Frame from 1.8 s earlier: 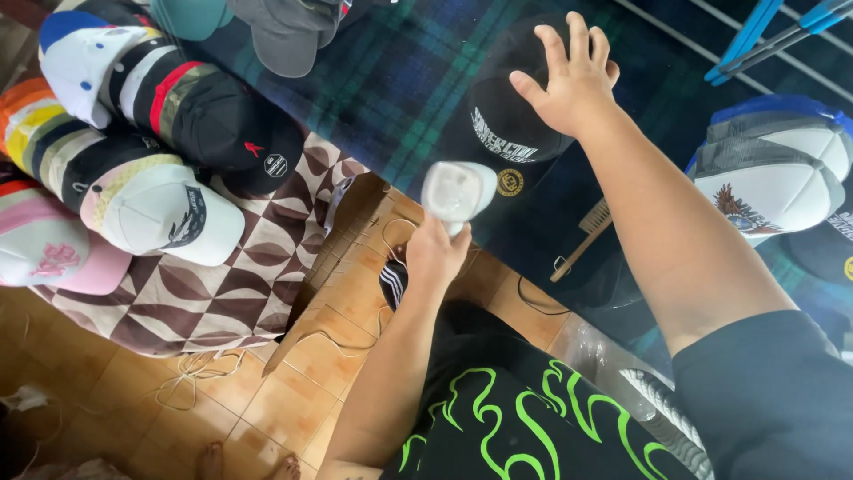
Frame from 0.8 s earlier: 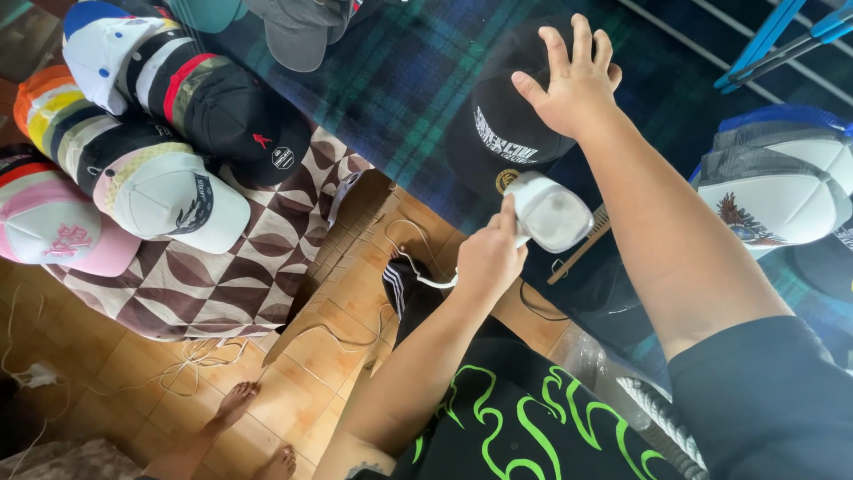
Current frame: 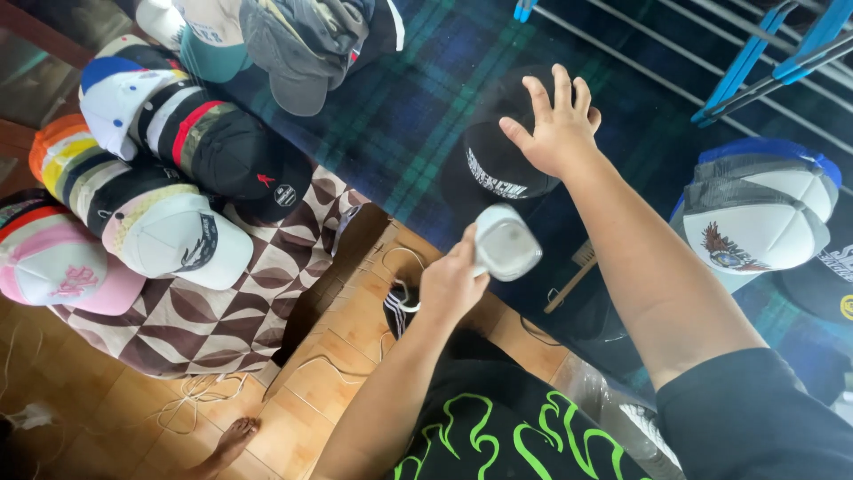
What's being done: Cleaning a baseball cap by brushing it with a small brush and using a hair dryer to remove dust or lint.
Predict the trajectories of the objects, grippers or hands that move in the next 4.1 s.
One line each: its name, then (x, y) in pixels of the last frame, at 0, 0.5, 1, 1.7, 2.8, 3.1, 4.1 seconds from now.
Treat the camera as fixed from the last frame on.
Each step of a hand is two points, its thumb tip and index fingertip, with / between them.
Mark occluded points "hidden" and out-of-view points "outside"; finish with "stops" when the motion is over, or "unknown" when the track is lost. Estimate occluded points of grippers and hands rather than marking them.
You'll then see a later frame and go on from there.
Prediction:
white handheld steamer (hair-dryer style): (504, 244) (427, 180) (517, 146) (602, 215) (641, 92) (647, 50) (516, 6)
black cap with white lettering and gold sticker: (510, 153) (510, 153) (510, 153) (510, 153) (524, 140) stops
left hand: (483, 266)/(479, 222) (433, 215)/(415, 202) (483, 189)/(473, 122) (506, 141)/(484, 90) (530, 129)/(484, 90) (529, 126)/(485, 96) (512, 149)/(458, 129)
right hand: (507, 115)/(529, 78) (567, 136)/(580, 105) (477, 206)/(515, 166) (580, 239)/(592, 227) (656, 101)/(638, 120) (659, 82)/(646, 87) (553, 52)/(559, 1)

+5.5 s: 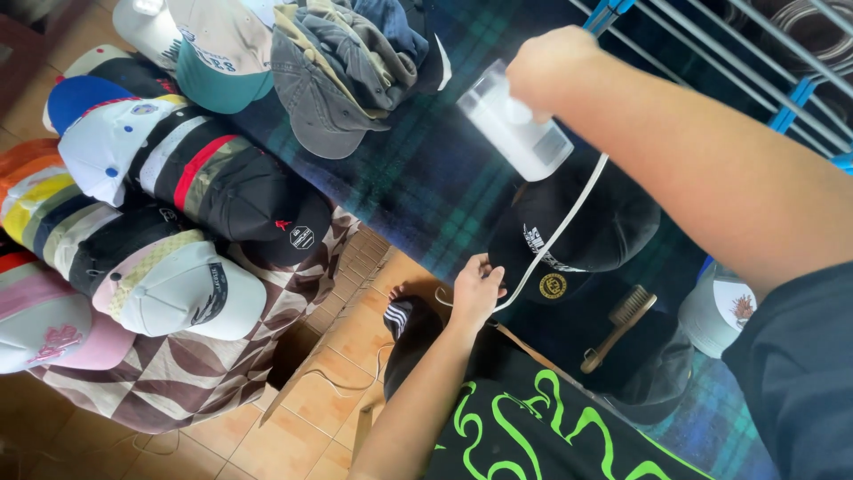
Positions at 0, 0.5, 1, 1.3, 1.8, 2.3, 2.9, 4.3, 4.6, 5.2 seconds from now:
white handheld steamer (hair-dryer style): (516, 123) (605, 86) (695, 117) (714, 174) (709, 215) (709, 228) (746, 178) (636, 320) (651, 316) (626, 320)
black cap with white lettering and gold sticker: (576, 224) (578, 221) (572, 221) (568, 218) (553, 219) (555, 220) (566, 220) stops
left hand: (500, 267)/(494, 257) (500, 267)/(492, 258) (499, 267)/(490, 258) (506, 266)/(501, 261) (515, 266)/(497, 255) (516, 266)/(497, 255) (519, 270)/(510, 259) (504, 238)/(503, 234) stops
right hand: (539, 104)/(535, 97) (648, 83)/(632, 55) (747, 151)/(744, 112) (729, 231)/(745, 194) (703, 268)/(723, 247) (710, 285)/(727, 260) (748, 249)/(775, 206) (594, 351)/(625, 352) (593, 341)/(638, 350) (569, 345)/(608, 355)

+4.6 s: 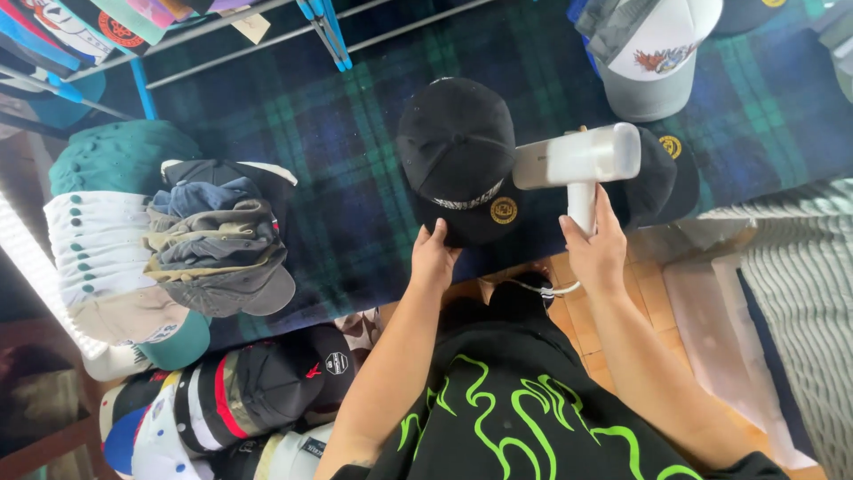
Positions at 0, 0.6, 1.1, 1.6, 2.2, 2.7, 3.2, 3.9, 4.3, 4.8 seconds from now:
white handheld steamer (hair-dryer style): (577, 159) (570, 178) (576, 157) (560, 184) (497, 242) (422, 247) (409, 244) (511, 246) (534, 243) (546, 213)
left hand: (441, 219)/(441, 213) (443, 224)/(443, 216) (441, 223)/(441, 215) (440, 224)/(437, 216) (436, 225)/(433, 219) (408, 233)/(432, 231) (412, 230)/(440, 230) (431, 230)/(443, 237) stops
right hand: (562, 220)/(599, 189) (556, 238)/(589, 212) (556, 216)/(589, 190) (545, 250)/(575, 220) (508, 301)/(526, 259) (458, 296)/(457, 251) (450, 288)/(447, 245) (517, 300)/(534, 269) (532, 299)/(552, 270) (535, 270)/(564, 243)

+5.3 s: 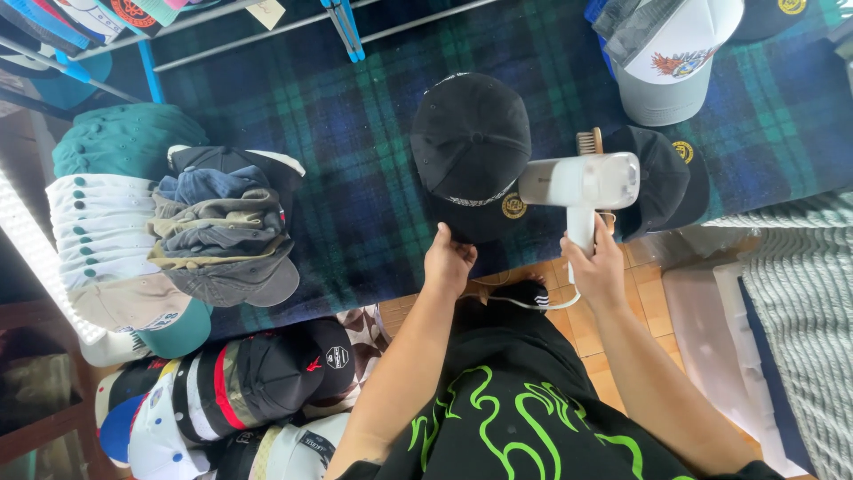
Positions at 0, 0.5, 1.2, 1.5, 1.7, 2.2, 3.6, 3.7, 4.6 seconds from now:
white handheld steamer (hair-dryer style): (580, 183) (613, 139) (499, 38) (445, 34) (422, 72) (376, 126) (537, 57) (529, 58) (530, 68)
left hand: (442, 223)/(454, 232) (443, 221)/(453, 232) (457, 216)/(450, 216) (458, 212)/(450, 213) (459, 209)/(452, 210) (460, 210)/(453, 209) (460, 214)/(454, 217) (460, 219)/(453, 222) (439, 202)/(429, 189)
right hand: (567, 241)/(590, 215) (598, 208)/(619, 178) (562, 98)/(538, 39) (526, 73)/(484, 31) (507, 78)/(453, 48) (443, 103)/(396, 96) (551, 97)/(555, 81) (540, 97)/(544, 84) (542, 170)/(535, 156)

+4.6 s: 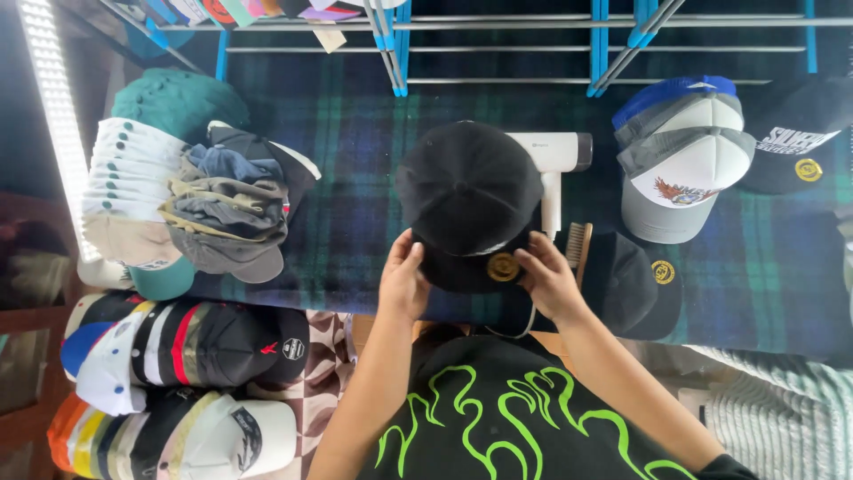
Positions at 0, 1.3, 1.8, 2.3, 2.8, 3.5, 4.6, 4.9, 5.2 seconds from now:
black cap with white lettering and gold sticker: (469, 203) (658, 316) (845, 247) outside (818, 135) (800, 132) stops
black cap with white lettering and gold sticker: (630, 284) (630, 284) (630, 284) (630, 284) (630, 284) (630, 284) (634, 268) (647, 272) (690, 260)
left hand: (420, 244)/(416, 230) (703, 297)/(694, 294) outside outside (839, 98)/(833, 84) (814, 90)/(806, 80) (688, 207)/(678, 205) (667, 261)/(630, 255) (682, 226)/(678, 219)
right hand: (517, 249)/(516, 234) (700, 316)/(721, 301) (839, 289)/(849, 284) (841, 243)/(840, 245) (791, 186)/(775, 199) (782, 192)/(777, 201) (666, 244)/(667, 240) (660, 253)/(667, 249) (701, 232)/(701, 244)

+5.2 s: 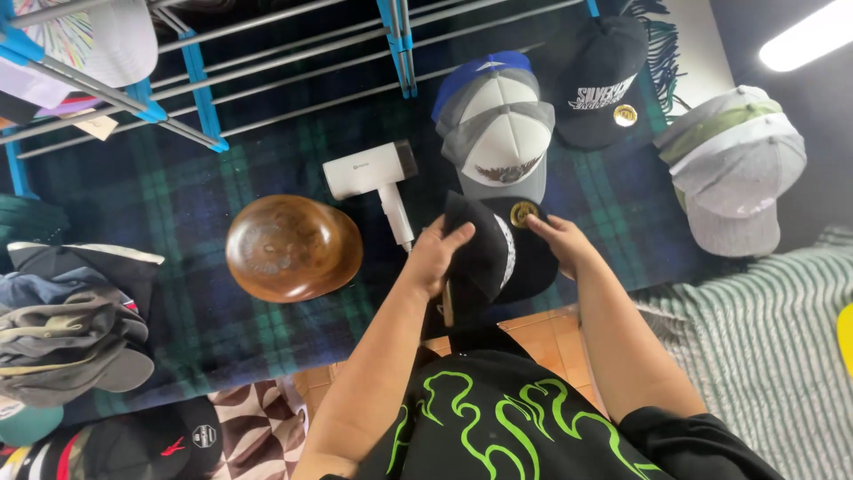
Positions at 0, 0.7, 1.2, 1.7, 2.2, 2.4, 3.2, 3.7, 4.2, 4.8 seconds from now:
black cap with white lettering and gold sticker: (496, 253) (355, 325) (312, 311) (378, 250) (368, 199) (356, 197) (280, 207) (290, 245) (296, 257) (293, 258)
left hand: (476, 225)/(477, 214) (296, 289)/(315, 278) (154, 330)/(191, 328) (283, 253)/(303, 253) (271, 207)/(302, 198) (269, 210)/(302, 199) (240, 240)/(240, 229) (231, 283)/(217, 251) (245, 302)/(225, 271) (231, 278)/(216, 251)
right hand: (520, 213)/(536, 218) (373, 301)/(380, 291) (383, 259)/(383, 250) (370, 217)/(361, 214) (401, 238)/(388, 242) (399, 241)/(388, 243) (323, 247)/(328, 241) (337, 271)/(344, 242) (337, 285)/(342, 256) (350, 242)/(352, 220)

